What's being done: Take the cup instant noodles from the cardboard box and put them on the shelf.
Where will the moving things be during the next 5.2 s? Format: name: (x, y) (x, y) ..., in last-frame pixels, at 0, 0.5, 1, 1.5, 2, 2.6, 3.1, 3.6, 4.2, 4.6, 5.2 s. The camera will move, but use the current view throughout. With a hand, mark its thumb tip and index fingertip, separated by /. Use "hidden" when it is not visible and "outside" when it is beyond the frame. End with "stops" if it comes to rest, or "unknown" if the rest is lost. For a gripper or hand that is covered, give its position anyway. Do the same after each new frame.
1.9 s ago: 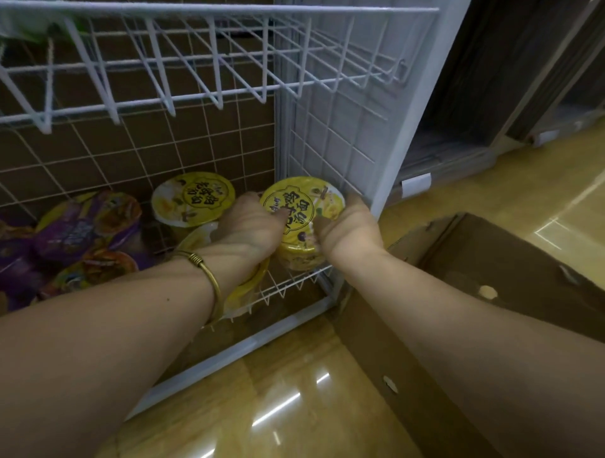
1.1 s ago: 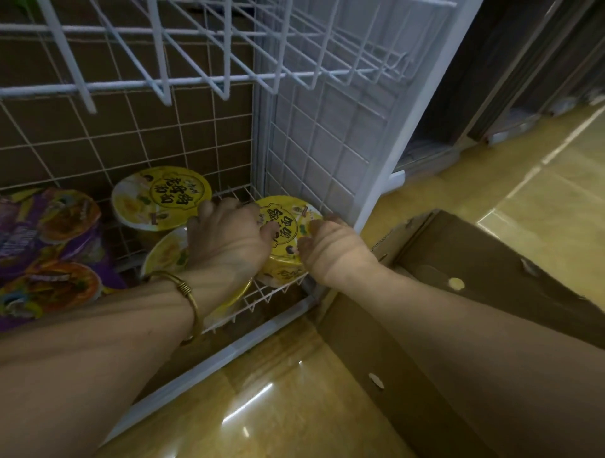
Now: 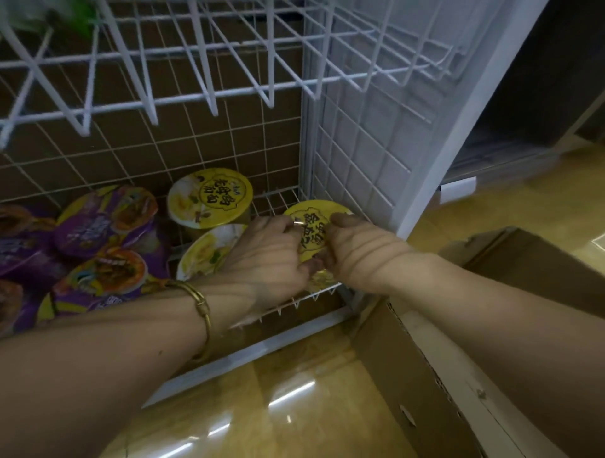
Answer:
yellow cup of instant noodles: (317, 238) (320, 239) (316, 239) (329, 235) stops
yellow cup of instant noodles: (217, 260) (217, 260) (217, 260) (217, 260) (217, 260) (217, 260) (217, 260) (218, 277) stops
left hand: (326, 257)/(302, 224) (292, 244)/(303, 229) (277, 227)/(278, 215) (183, 221)/(178, 230) (188, 213)/(198, 237) (196, 207)/(192, 194) (203, 233)/(197, 211) (205, 273)/(203, 228) (206, 292)/(207, 261) (205, 307)/(211, 297) (222, 275)/(222, 247)
right hand: (320, 254)/(322, 239) (301, 258)/(331, 235) (293, 254)/(327, 238) (215, 227)/(235, 212) (194, 231)/(224, 212) (218, 217)/(227, 214) (224, 217)/(246, 187) (231, 271)/(240, 220) (243, 282)/(250, 241) (266, 271)/(249, 239) (224, 300)/(260, 262)

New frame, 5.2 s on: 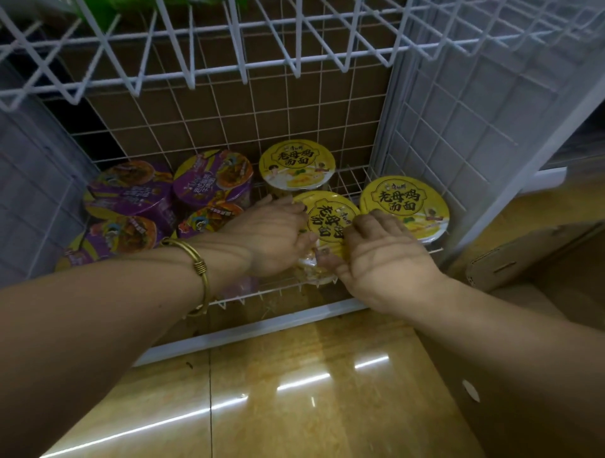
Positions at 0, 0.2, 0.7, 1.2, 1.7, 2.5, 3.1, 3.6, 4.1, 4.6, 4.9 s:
yellow cup of instant noodles: (325, 229) (318, 229) (312, 230) (318, 228) stops
purple cup of instant noodles: (213, 236) (213, 236) (213, 236) (213, 236) (213, 236) (213, 236) (207, 248) (213, 249) (203, 249) (216, 252) (219, 251)
left hand: (318, 230)/(312, 208) (307, 242)/(304, 241) (295, 249)/(305, 234) (195, 205)/(183, 199) (205, 204)/(195, 212) (180, 192)/(176, 175) (190, 255)/(188, 227) (204, 246)/(210, 217) (195, 266)/(189, 255) (199, 259)/(193, 227) (191, 254)/(190, 224)
right hand: (322, 251)/(346, 224) (324, 239)/(341, 204) (348, 236)/(340, 202) (234, 214)/(259, 199) (210, 186)/(241, 173) (217, 218)/(223, 190) (238, 253)/(234, 212) (240, 308)/(263, 275) (215, 247)/(214, 212) (241, 287)/(262, 262) (241, 291)/(262, 264)

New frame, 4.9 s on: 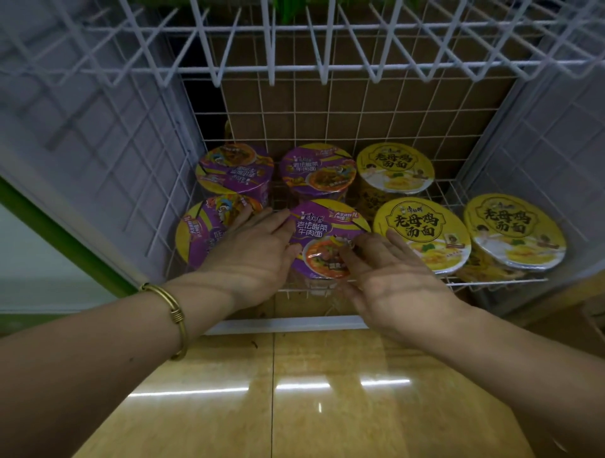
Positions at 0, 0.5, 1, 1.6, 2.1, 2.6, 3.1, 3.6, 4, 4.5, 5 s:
left hand: (300, 239)/(296, 210) (290, 233)/(286, 201) (234, 181)/(226, 190) (233, 178)/(225, 181) (231, 172)/(218, 180) (251, 179)/(236, 203) (244, 166)/(208, 182) (248, 171)/(221, 181) (247, 177)/(221, 184) (230, 234)/(229, 214) (233, 246)/(220, 223)
right hand: (344, 284)/(356, 261) (332, 267)/(339, 239) (258, 200)/(273, 178) (243, 199)/(257, 178) (225, 226)/(222, 195) (247, 176)/(258, 150) (243, 212)/(241, 187) (229, 217)/(231, 184) (227, 216)/(248, 182) (239, 233)/(243, 196) (259, 260)/(258, 230)

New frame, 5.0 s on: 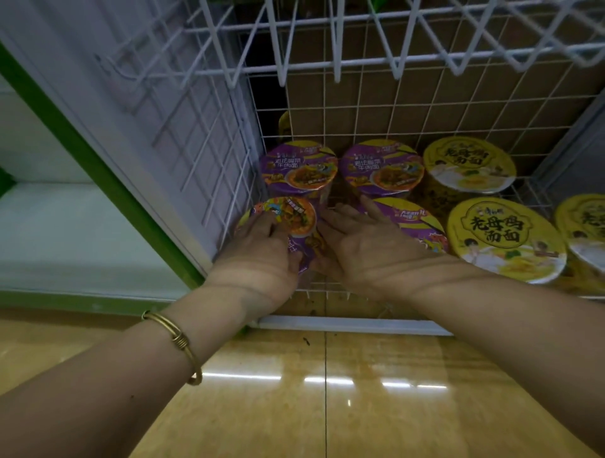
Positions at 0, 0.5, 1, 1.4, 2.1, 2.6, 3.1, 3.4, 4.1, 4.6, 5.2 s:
purple cup of instant noodles: (278, 236) (291, 234) (277, 238) (289, 239) (295, 237) (299, 233) (289, 239) stops
left hand: (300, 245)/(285, 221) (304, 265)/(297, 212) (299, 257)/(279, 240) (300, 258)/(281, 218) (292, 250)/(290, 214) (317, 223)/(308, 186) (331, 245)/(318, 184) (341, 247)/(325, 164) unknown
right hand: (321, 260)/(319, 229) (321, 322)/(327, 274) (302, 238)/(302, 200) (317, 273)/(332, 252) (331, 284)/(338, 269) (333, 254)/(331, 201) (355, 248)/(371, 189) (385, 268)/(394, 178) unknown

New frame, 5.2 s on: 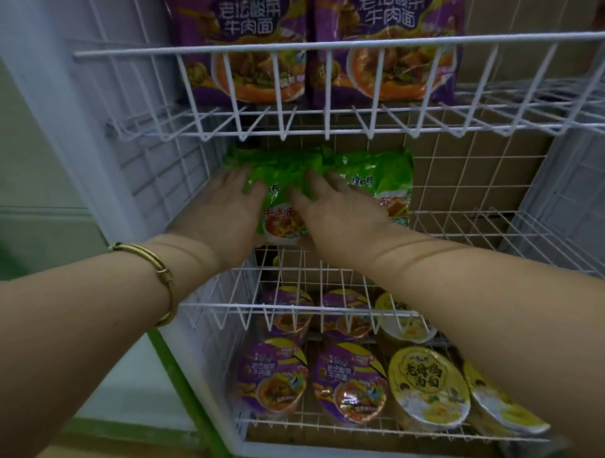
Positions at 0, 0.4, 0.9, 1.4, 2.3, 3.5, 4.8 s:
left hand: (268, 239)/(261, 186) (271, 234)/(269, 195) (263, 229)/(265, 195) (285, 228)/(284, 203) (342, 217)/(355, 190) (350, 236)/(352, 214) outside
right hand: (305, 232)/(288, 181) (301, 225)/(283, 190) (298, 217)/(287, 191) (322, 227)/(313, 196) (370, 218)/(376, 205) (394, 268)/(381, 207) outside

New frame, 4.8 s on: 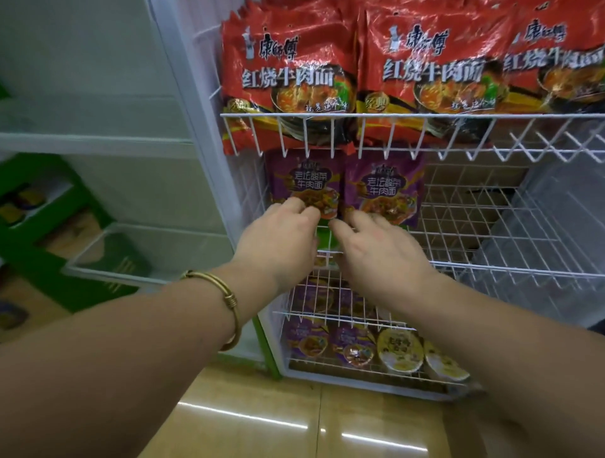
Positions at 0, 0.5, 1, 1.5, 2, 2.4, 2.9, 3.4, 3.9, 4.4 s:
left hand: (317, 232)/(316, 219) (302, 205)/(306, 185) (305, 197)/(308, 180) (311, 211)/(312, 185) (336, 205)/(336, 183) (372, 216)/(371, 188) (363, 214)/(365, 183) (351, 211)/(363, 188) (348, 214)/(351, 202) (353, 156)/(349, 157)
right hand: (337, 251)/(333, 220) (329, 207)/(323, 180) (332, 202)/(332, 186) (331, 200)/(331, 187) (358, 206)/(364, 183) (383, 215)/(394, 188) (387, 206)/(398, 183) (394, 215)/(391, 191) (388, 233)/(380, 206) (391, 187)/(382, 147)

